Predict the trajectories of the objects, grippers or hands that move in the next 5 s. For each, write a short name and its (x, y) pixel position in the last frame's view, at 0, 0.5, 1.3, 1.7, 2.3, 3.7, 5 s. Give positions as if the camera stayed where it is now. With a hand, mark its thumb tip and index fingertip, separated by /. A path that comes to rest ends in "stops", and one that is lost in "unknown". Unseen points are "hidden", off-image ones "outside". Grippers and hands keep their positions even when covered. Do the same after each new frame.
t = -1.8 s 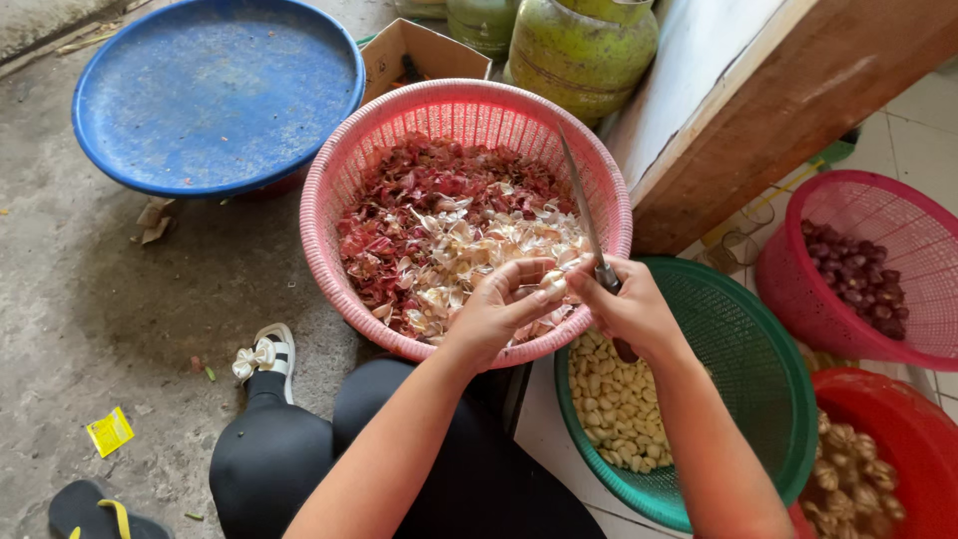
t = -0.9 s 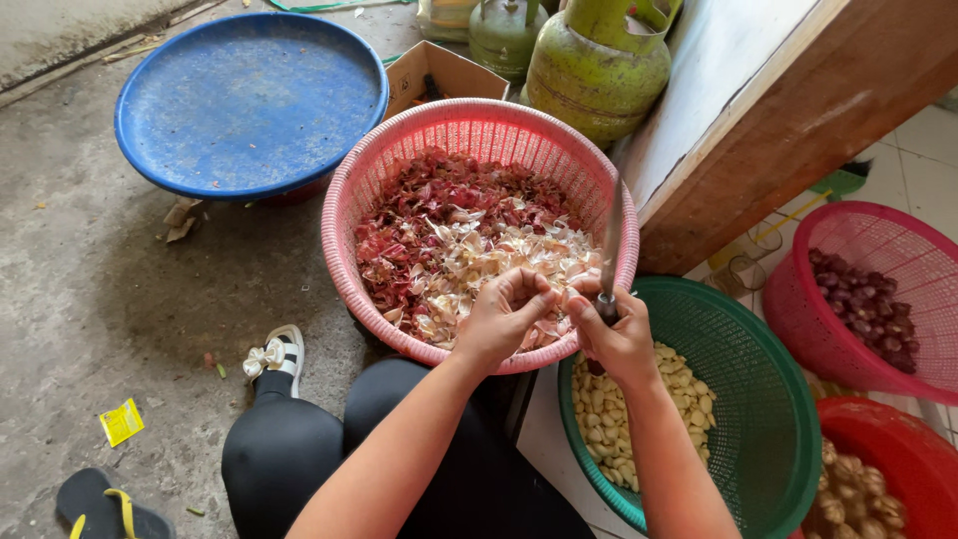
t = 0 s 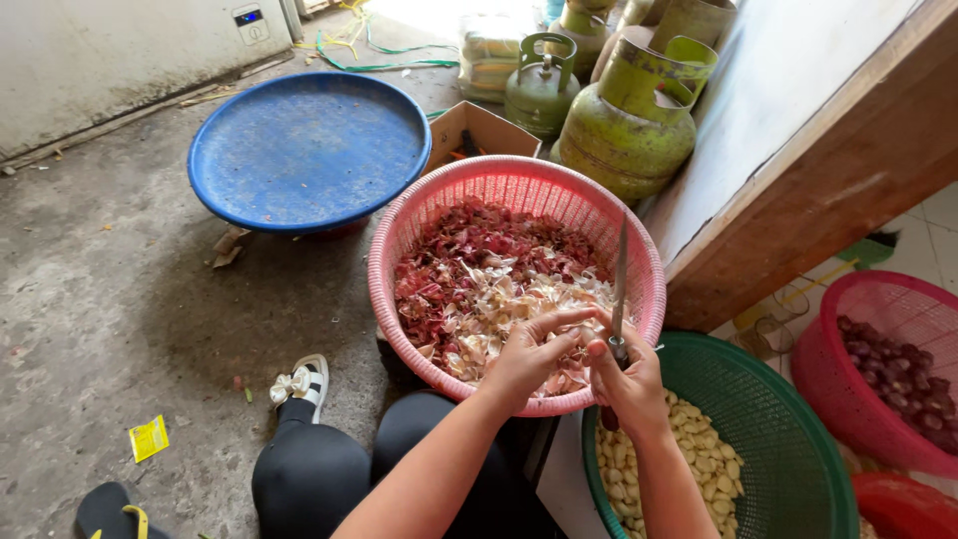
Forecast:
kitchen knife with dark wooden handle: (617, 320) (580, 336) (573, 336) (570, 330) (579, 313) (651, 308) (587, 349)
garlic clove: (588, 329) (554, 319) (545, 323) (554, 331) (573, 332) (585, 343) (571, 323)
left hand: (577, 335)/(591, 316) (564, 318)/(563, 313) (563, 321)/(567, 316) (571, 325)/(571, 324) (577, 330)/(572, 333) (577, 348)/(586, 333) (575, 329)/(568, 312)
right hand: (596, 343)/(592, 308) (592, 367)/(599, 314) (584, 362)/(584, 327) (578, 360)/(587, 323) (589, 346)/(586, 332) (665, 324)/(643, 310) (598, 353)/(579, 318)

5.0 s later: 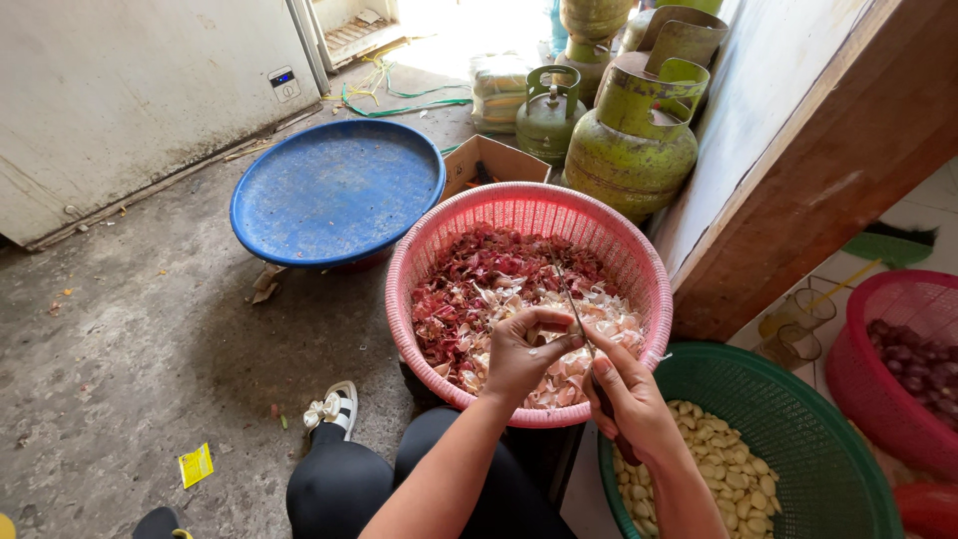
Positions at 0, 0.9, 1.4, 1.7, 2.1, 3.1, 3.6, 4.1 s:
kitchen knife with dark wooden handle: (590, 356) (611, 353) (618, 355) (638, 333) (654, 323) (601, 367) (610, 364) (617, 359)
garlic clove: (575, 332) (581, 338) (578, 323) (560, 317) (631, 394) hidden hidden hidden
garlic clove: hidden hidden hidden hidden hidden (584, 339) (591, 344) (600, 358)
left hand: (578, 337)/(571, 322) (582, 350)/(579, 332) (572, 328)/(584, 316) (551, 315)/(568, 312) (628, 394)/(628, 390) (581, 345)/(580, 331) (587, 351)/(584, 341) (593, 367)/(594, 356)
right hand: (599, 360)/(581, 327) (633, 360)/(598, 345) (640, 363)/(603, 345) (645, 343)/(620, 326) (634, 346)/(641, 345) (614, 380)/(597, 341) (622, 373)/(600, 350) (639, 358)/(609, 376)

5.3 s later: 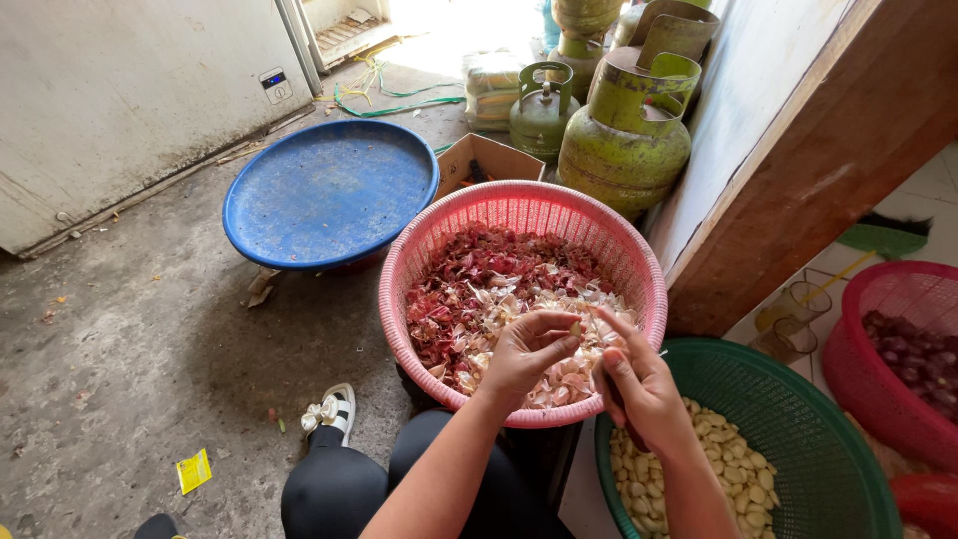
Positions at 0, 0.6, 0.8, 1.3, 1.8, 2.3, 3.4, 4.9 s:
kitchen knife with dark wooden handle: (603, 367) (587, 361) (594, 348) (582, 356) (585, 354) (577, 348) (588, 357) (602, 356)
right hand: (610, 352)/(599, 309) (596, 359)/(577, 330) (607, 360)/(581, 330) (591, 361)/(572, 330) (597, 367)/(579, 329) (588, 360)/(572, 328) (605, 366)/(579, 341) (613, 367)/(594, 333)

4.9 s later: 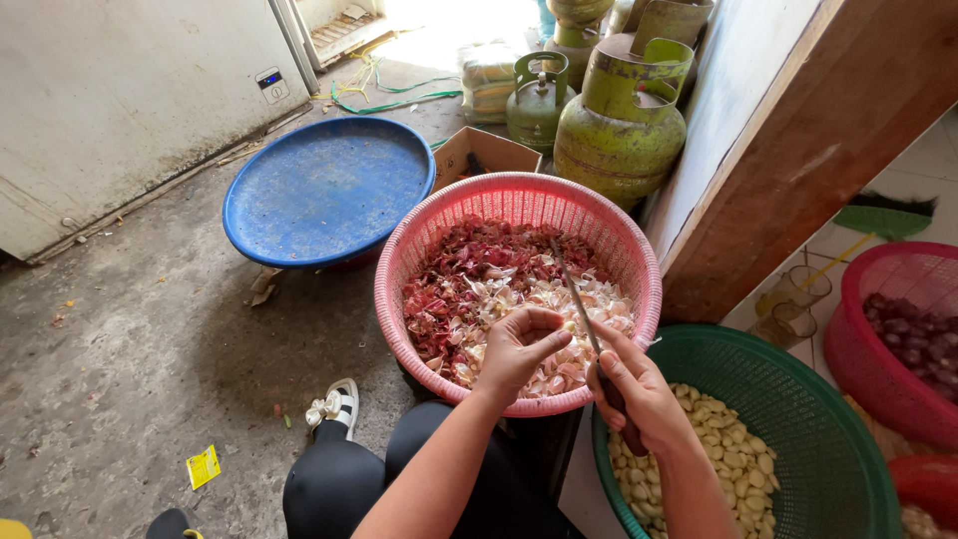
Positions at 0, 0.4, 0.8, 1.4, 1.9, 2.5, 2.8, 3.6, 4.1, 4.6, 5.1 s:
kitchen knife with dark wooden handle: (596, 346) (590, 356) (599, 344) (628, 331) outside (918, 503) (911, 505) outside outside outside (751, 314)
garlic clove: (567, 328) (567, 329) (571, 324) (585, 358) hidden hidden hidden hidden hidden hidden hidden
left hand: (564, 336)/(559, 324) (568, 338)/(561, 324) (559, 331)/(566, 322) (582, 362)/(586, 360) (734, 453)/(736, 449) (667, 436)/(672, 429) (665, 435)/(668, 426) (684, 436)/(685, 427) (698, 455)/(704, 444) (694, 448)/(698, 438) (578, 321)/(590, 298)
right hand: (606, 356)/(588, 323) (595, 356)/(578, 326) (618, 344)/(593, 347) (619, 360)/(635, 356) (921, 526)/(941, 532) (872, 519)/(901, 522) (858, 516)/(885, 531) outside outside outside (664, 341)/(703, 300)

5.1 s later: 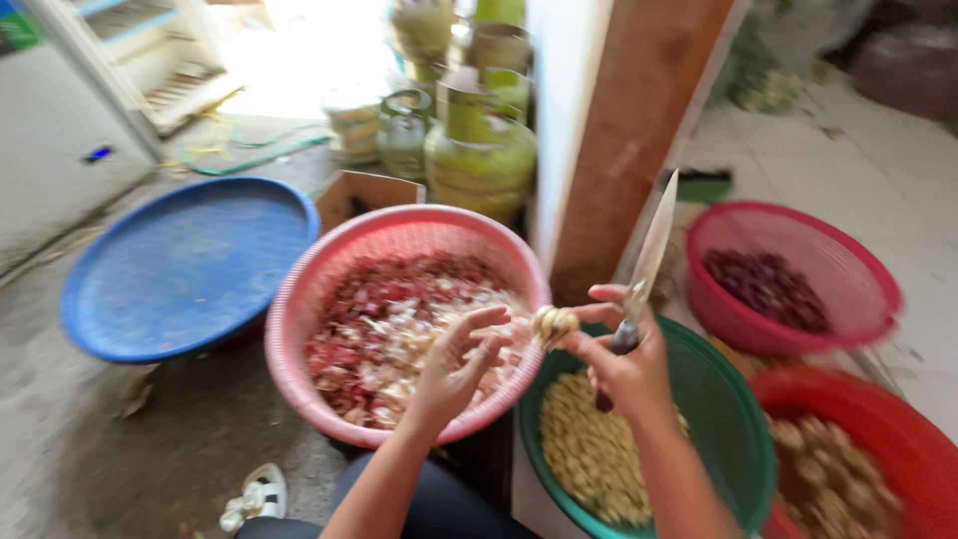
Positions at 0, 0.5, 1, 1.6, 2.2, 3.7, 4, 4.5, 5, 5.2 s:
kitchen knife with dark wooden handle: (636, 299) (480, 318) (449, 342) (452, 313) (452, 314) (457, 306) (439, 333) (420, 342) (416, 342) (418, 350)
garlic bulb: (554, 325) (419, 337) (402, 348) (412, 346) (406, 351) (401, 343) (391, 345) (381, 345) stops
left hand: (497, 342)/(502, 318) (423, 342)/(419, 320) (392, 332)/(407, 335) (380, 323)/(410, 331) (405, 333)/(412, 334) (419, 341)/(418, 328) (412, 335)/(412, 330) (404, 335)/(400, 331) (396, 336)/(388, 330) (391, 337)/(383, 328)
right hand: (574, 340)/(597, 296) (435, 358)/(445, 326) (414, 366)/(420, 346) (433, 339)/(433, 338) (431, 337)/(431, 339) (433, 321)/(433, 332) (439, 323)/(421, 307) (424, 357)/(418, 324) (426, 353)/(418, 324) (421, 349)/(412, 325)

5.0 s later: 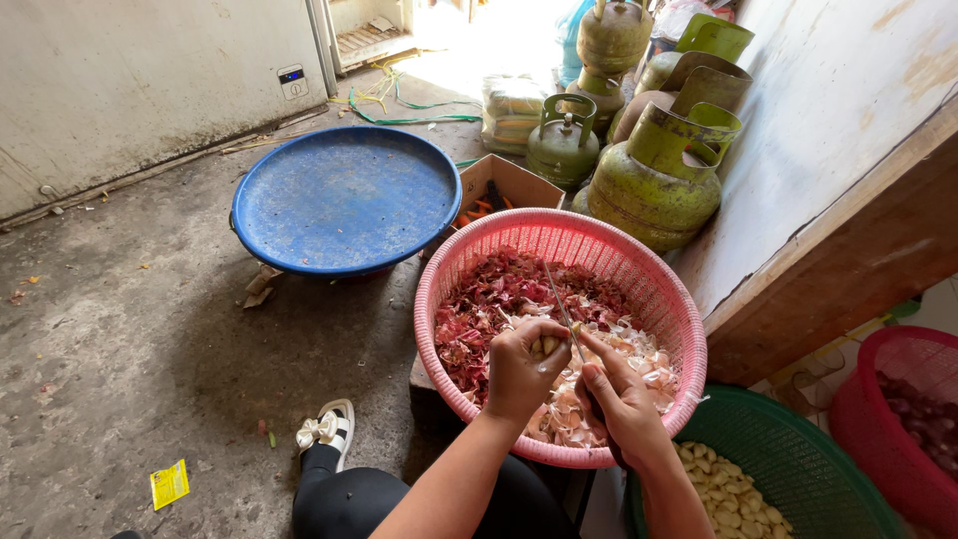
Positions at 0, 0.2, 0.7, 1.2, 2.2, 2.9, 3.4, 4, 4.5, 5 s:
kitchen knife with dark wooden handle: (578, 353) (580, 363) (587, 346) (598, 346) (595, 342) (595, 341) (573, 357) (584, 361) (589, 358) (593, 373)
left hand: (569, 342)/(564, 334) (569, 342)/(565, 331) (573, 350)/(572, 341) (582, 356)/(578, 346) (565, 343)/(563, 344) (567, 341)/(569, 340) (562, 345)/(566, 350) (568, 352)/(570, 350) (572, 350)/(568, 349) (574, 357)/(573, 345)
right hand: (590, 369)/(581, 336) (589, 365)/(577, 334) (603, 351)/(586, 354) (614, 347)/(597, 355) (570, 372)/(573, 358) (592, 360)/(595, 317) (580, 379)/(576, 346) (591, 371)/(584, 362) (600, 373)/(590, 366) (601, 375)/(590, 342)

